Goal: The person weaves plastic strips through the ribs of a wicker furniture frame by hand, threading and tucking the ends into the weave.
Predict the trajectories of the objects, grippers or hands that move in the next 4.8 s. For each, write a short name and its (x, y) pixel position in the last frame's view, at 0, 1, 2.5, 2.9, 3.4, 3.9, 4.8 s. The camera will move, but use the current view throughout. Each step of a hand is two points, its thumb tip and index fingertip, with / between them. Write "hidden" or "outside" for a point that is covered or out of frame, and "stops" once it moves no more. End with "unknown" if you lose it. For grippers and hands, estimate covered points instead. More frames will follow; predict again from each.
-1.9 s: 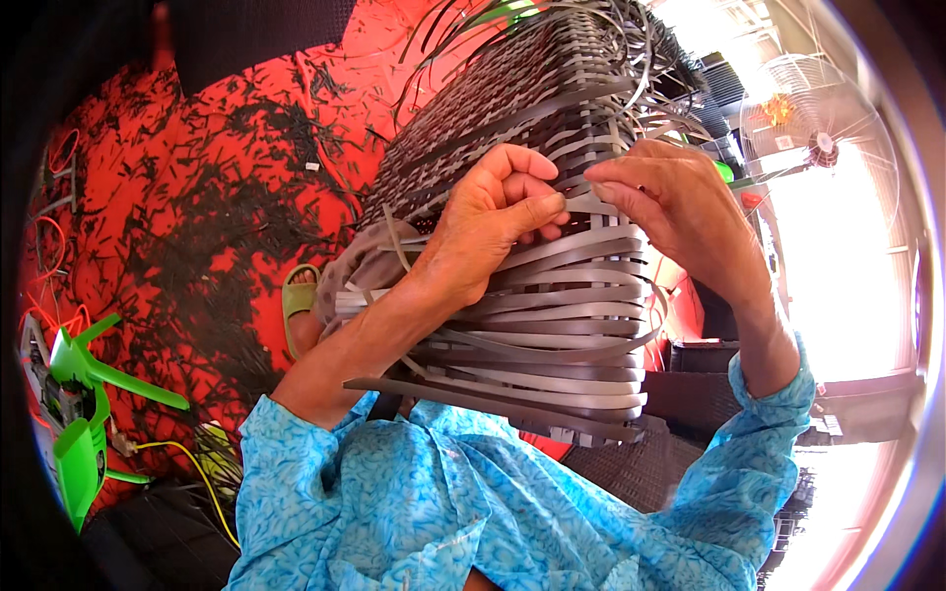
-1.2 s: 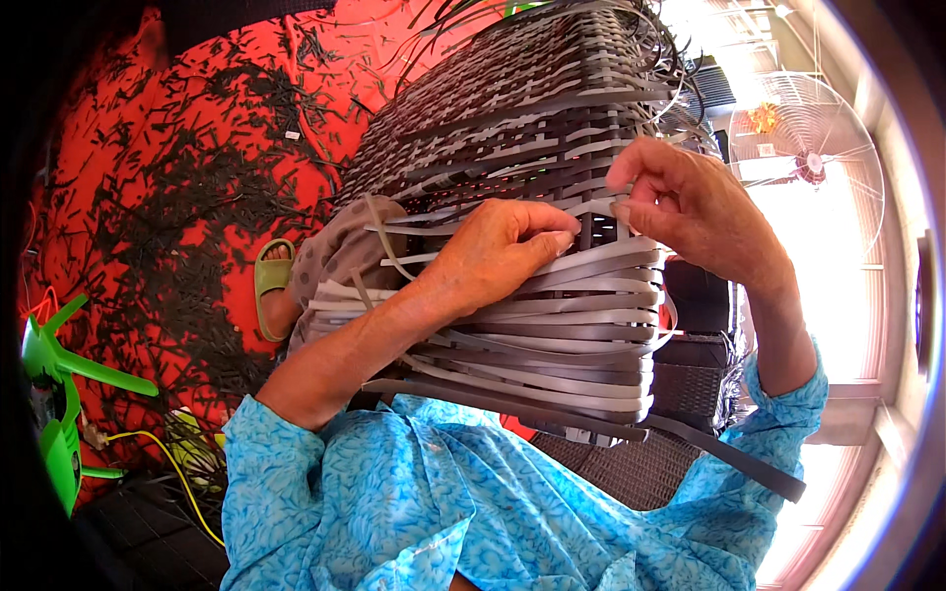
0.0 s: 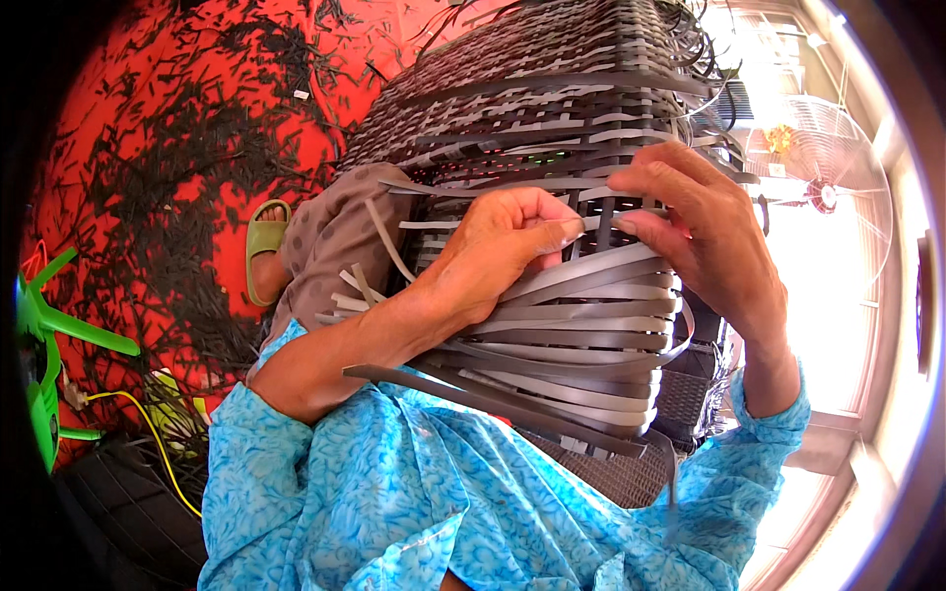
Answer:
woven wicker furniture frame: (532, 185) (549, 203) (611, 233) (618, 240) (635, 252) (652, 268) (652, 268)
gray plastic weaving strip: (590, 223) (469, 175) hidden hidden hidden hidden hidden
gray plastic weaving strip: hidden hidden hidden hidden (627, 214) (703, 199) (778, 238)
left hand: (574, 227)/(574, 232) (331, 151)/(336, 155) (603, 201)/(640, 184) (631, 208)/(634, 191) (625, 210)/(651, 190) (777, 165)/(780, 163) (767, 190)/(788, 196)
right hand: (633, 220)/(624, 177) (636, 297)/(647, 252) (652, 253)/(657, 228) (627, 255)/(628, 236) (604, 238)/(604, 214) (677, 232)/(668, 203) (809, 238)/(803, 230)

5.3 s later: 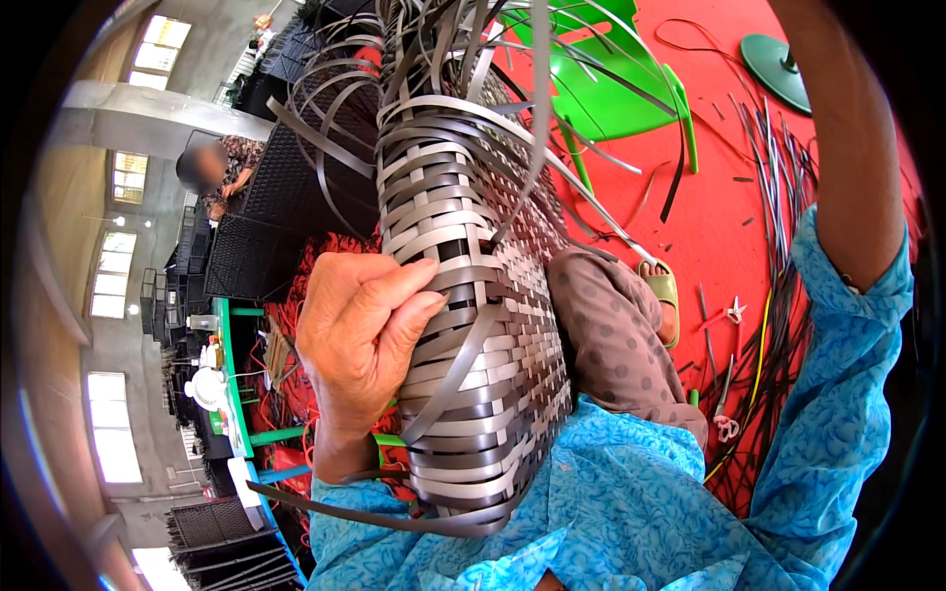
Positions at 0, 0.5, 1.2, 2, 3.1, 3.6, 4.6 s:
woven wicker furniture frame: (470, 295) (468, 297) (457, 302) (445, 289) (444, 292) (440, 294) (421, 304)
gray plastic weaving strip: (369, 97) (367, 114) (463, 57) (493, 199) (535, 232) (520, 232) (391, 252)
left hand: (440, 300)/(423, 264) (463, 299)/(419, 280) (405, 238)/(390, 271) (444, 295)/(423, 271) (438, 278)/(425, 261) (428, 282)/(422, 251) (382, 270)/(356, 264)

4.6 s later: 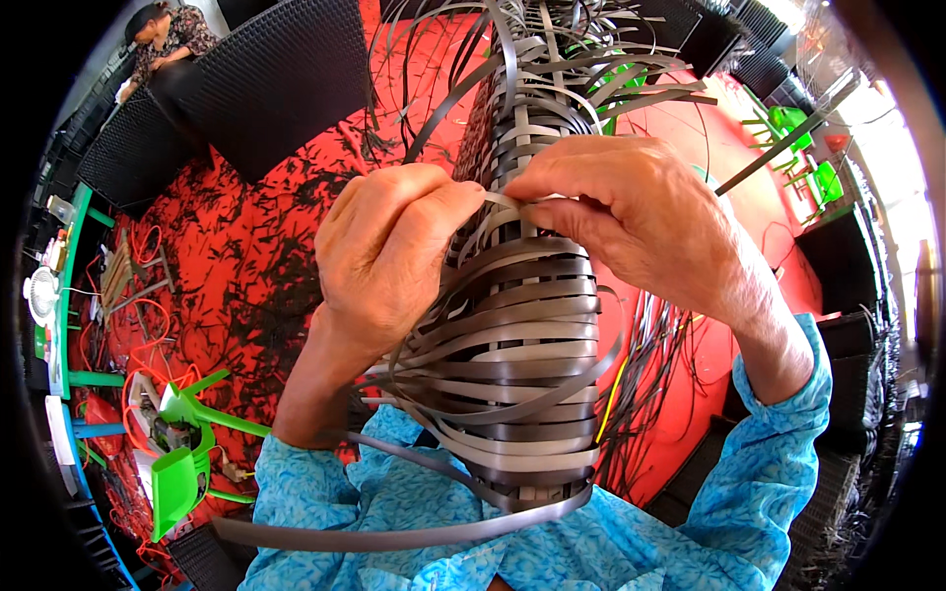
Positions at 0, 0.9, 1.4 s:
woven wicker furniture frame: (517, 266) (505, 256) (490, 244)
gray plastic weaving strip: (500, 199) (525, 215) (528, 215)
left hand: (456, 212)/(465, 190) (501, 260)/(513, 248) (513, 266)/(527, 245)
right hand: (542, 203)/(525, 179) (560, 215)/(526, 193) (539, 204)/(530, 188)

